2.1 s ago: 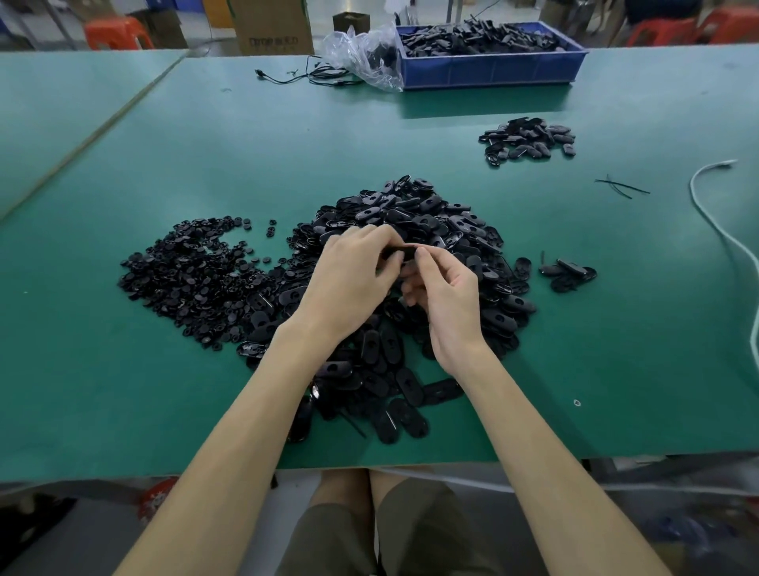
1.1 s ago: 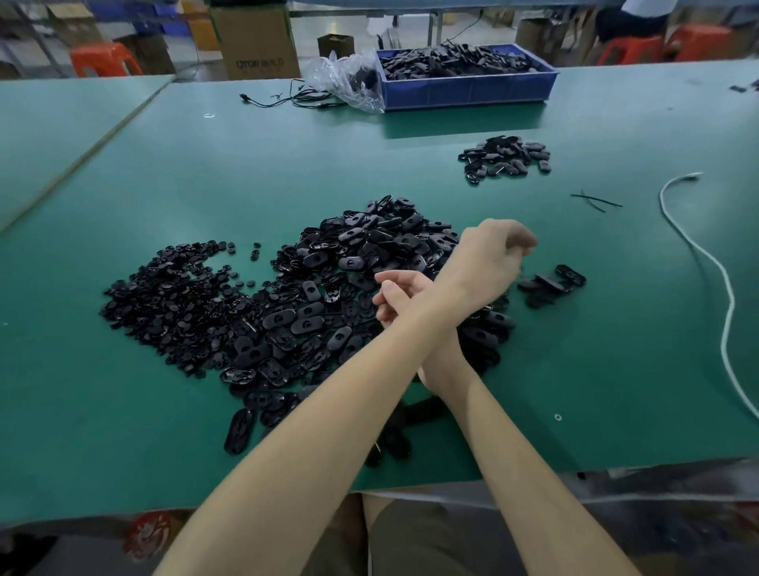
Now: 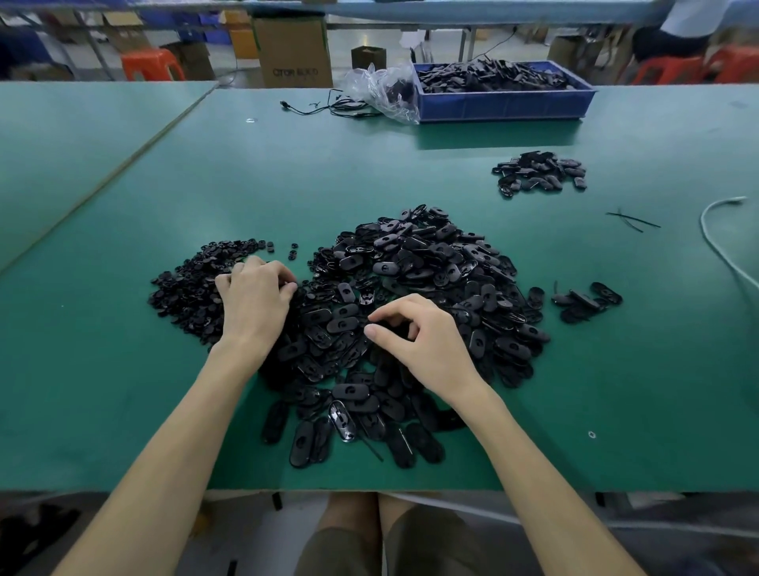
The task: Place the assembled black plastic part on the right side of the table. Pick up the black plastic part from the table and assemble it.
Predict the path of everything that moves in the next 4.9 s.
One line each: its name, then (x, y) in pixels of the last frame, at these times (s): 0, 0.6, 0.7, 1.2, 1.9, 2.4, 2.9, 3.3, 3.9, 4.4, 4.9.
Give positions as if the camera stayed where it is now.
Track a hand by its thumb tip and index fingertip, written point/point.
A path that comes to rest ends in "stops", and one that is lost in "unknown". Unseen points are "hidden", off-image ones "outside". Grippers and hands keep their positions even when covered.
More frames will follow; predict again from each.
black oval plastic shell: hidden (392, 324) (402, 317) (430, 301) (425, 279) (425, 287) stops
left hand: (290, 280)/(290, 280) (281, 272)/(278, 274) (281, 266)/(279, 269) (405, 278)/(408, 283) (402, 279)/(408, 281) (391, 274)/(396, 278) (395, 283)/(404, 279) (398, 289)/(407, 281) (402, 285)/(403, 280) (405, 286)/(411, 275) (407, 292)/(404, 286)
right hand: (369, 329)/(371, 323) (399, 300)/(386, 315) (409, 294)/(392, 313) (434, 286)/(429, 286) (435, 279)/(420, 278) (444, 275)/(418, 286) (436, 286)/(416, 288) (433, 288)/(415, 287) (432, 290)/(419, 285) (426, 295)/(425, 273) (421, 298)/(418, 281)

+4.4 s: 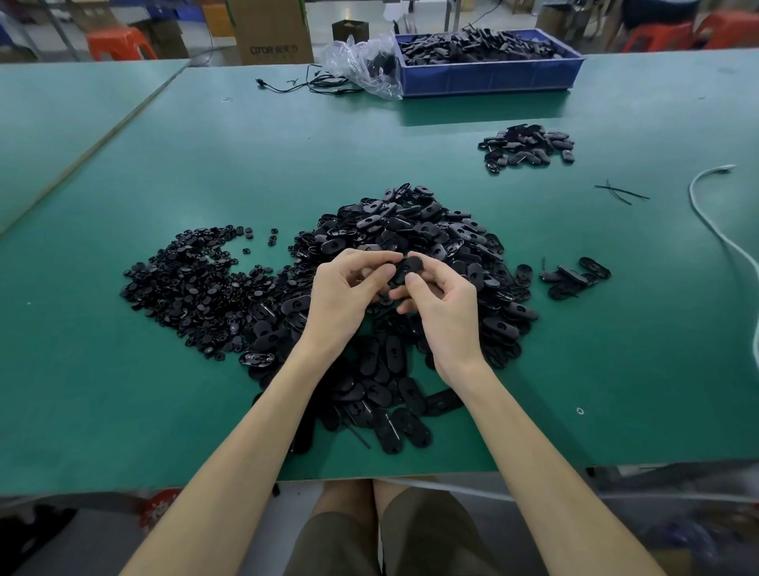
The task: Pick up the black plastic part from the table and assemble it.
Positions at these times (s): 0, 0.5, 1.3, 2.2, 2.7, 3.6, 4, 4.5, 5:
black oval plastic shell: (406, 270) (404, 269) (404, 266) (405, 266) (404, 263) (400, 266) (397, 265) (385, 260) (393, 267)
left hand: (389, 269)/(395, 257) (391, 274)/(388, 269) (393, 276)/(388, 275) (397, 279)/(391, 270) (397, 274)/(396, 263) (398, 276)/(393, 279) (392, 263)/(394, 269) (382, 258)/(382, 265) (394, 272)/(396, 273)
right hand: (411, 277)/(410, 254) (406, 280)/(402, 263) (406, 274)/(402, 264) (412, 272)/(400, 259) (409, 275)/(401, 250) (411, 270)/(399, 260) (410, 271)/(403, 268) (383, 280)/(390, 270) (413, 266)/(406, 272)

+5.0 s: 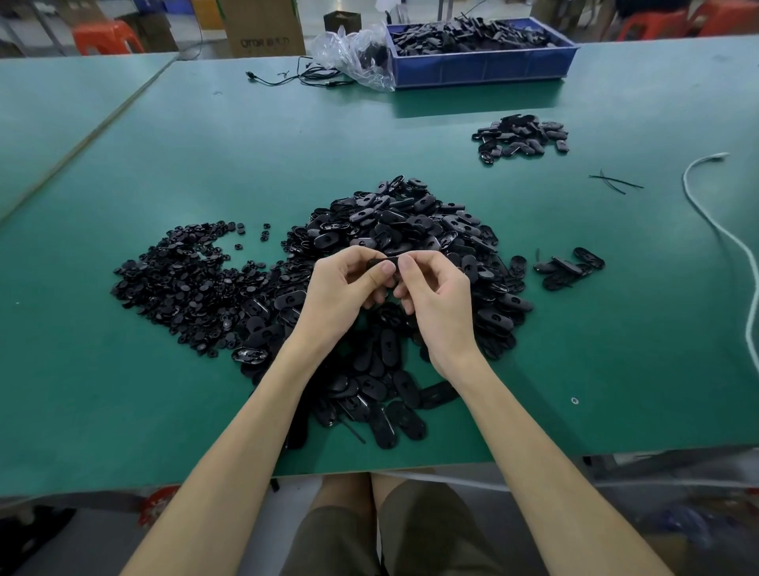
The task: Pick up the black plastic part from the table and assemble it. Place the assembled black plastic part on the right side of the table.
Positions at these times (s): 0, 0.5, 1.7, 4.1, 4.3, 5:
left hand: (388, 266)/(390, 267) (387, 271)/(394, 269) (383, 277)/(394, 278) (371, 232)/(398, 222) (266, 253)/(289, 238) (276, 262)/(276, 266)
right hand: (406, 259)/(400, 265) (411, 257)/(405, 264) (405, 262)/(401, 269) (359, 302)/(361, 284) (345, 316)/(349, 291) (361, 299)/(360, 297)

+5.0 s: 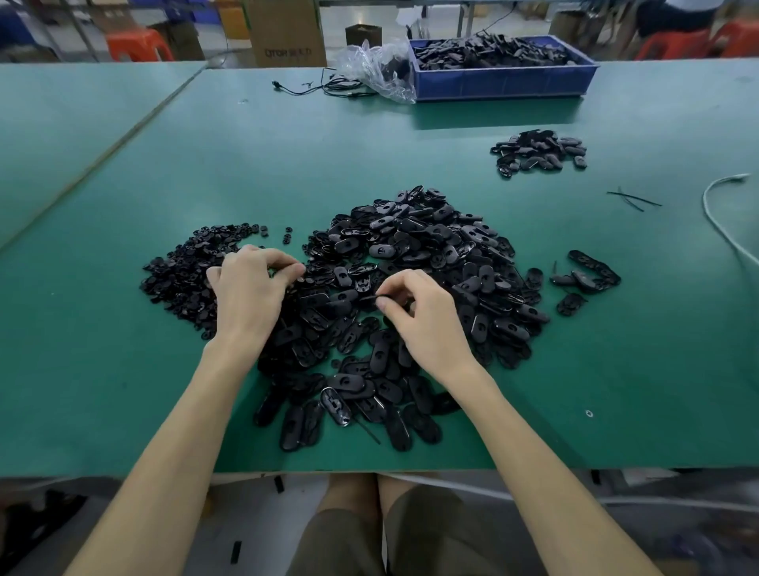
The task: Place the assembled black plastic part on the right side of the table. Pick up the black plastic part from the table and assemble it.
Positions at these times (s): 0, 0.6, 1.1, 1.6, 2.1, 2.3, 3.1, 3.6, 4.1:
black oval plastic shell: (377, 298) (400, 278) (404, 273) (401, 278) (405, 272) stops
left hand: (300, 263)/(300, 267) (364, 240)/(373, 249) (380, 262)/(386, 251) (374, 255)/(385, 254) (382, 263)/(385, 253) (384, 264)/(385, 253) (389, 267)/(392, 256) (396, 272)/(392, 266) (396, 273)/(395, 268)
right hand: (380, 302)/(380, 300) (414, 279)/(406, 272) (417, 279)/(411, 261) (418, 269)/(408, 280) (425, 268)/(416, 274) (425, 271)/(419, 273) (419, 277)/(421, 267) (418, 277)/(419, 274) (409, 278)/(414, 275)

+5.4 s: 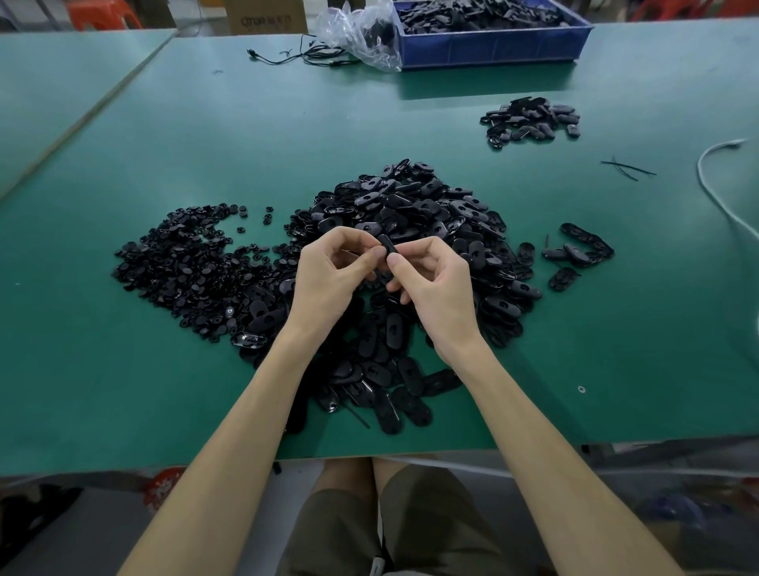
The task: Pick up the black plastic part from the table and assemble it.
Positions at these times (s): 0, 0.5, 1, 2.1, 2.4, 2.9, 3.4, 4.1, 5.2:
black oval plastic shell: (388, 247) (389, 251) (389, 254) (385, 246) (390, 250) (392, 253) (388, 263) (389, 259) (520, 222)
left hand: (379, 252)/(375, 250) (380, 253)/(379, 249) (384, 256)/(375, 253) (379, 250)/(383, 232) (380, 257)/(388, 235) (384, 263)/(394, 241) (376, 270)/(392, 250) (383, 266)/(391, 244) (513, 224)/(517, 215)
right hand: (394, 258)/(395, 257) (399, 256)/(395, 255) (400, 256)/(395, 255) (382, 264)/(384, 266) (403, 249)/(404, 247) (405, 246)/(399, 255) (392, 254)/(394, 266) (399, 249)/(398, 263) (409, 282)/(406, 275)

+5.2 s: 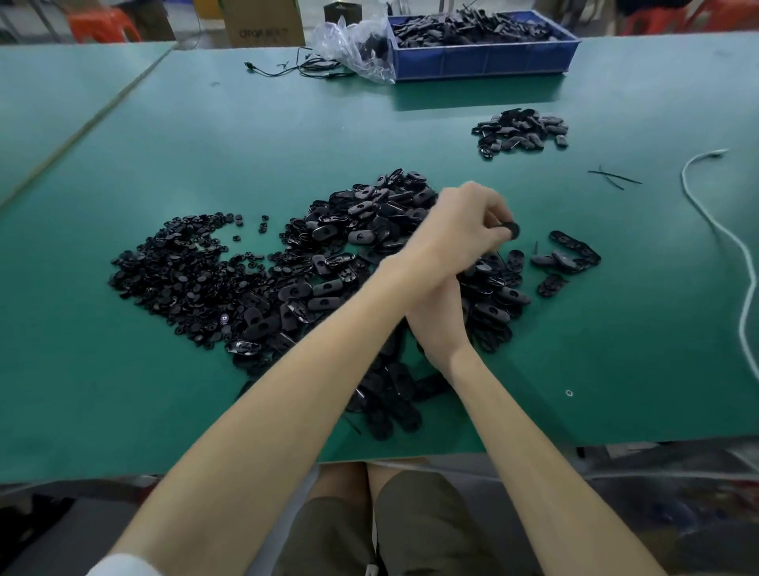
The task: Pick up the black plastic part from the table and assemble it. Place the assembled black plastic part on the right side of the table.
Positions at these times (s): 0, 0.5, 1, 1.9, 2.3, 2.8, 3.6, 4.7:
black oval plastic shell: hidden hidden hidden (381, 286) (387, 256) (395, 250) stops
left hand: (501, 231)/(505, 223) (535, 238)/(549, 228) (361, 218)/(384, 210) (263, 250)/(269, 246) (362, 227)/(362, 216) (366, 247)/(366, 231) (371, 251)/(377, 235) (361, 250)/(368, 243)

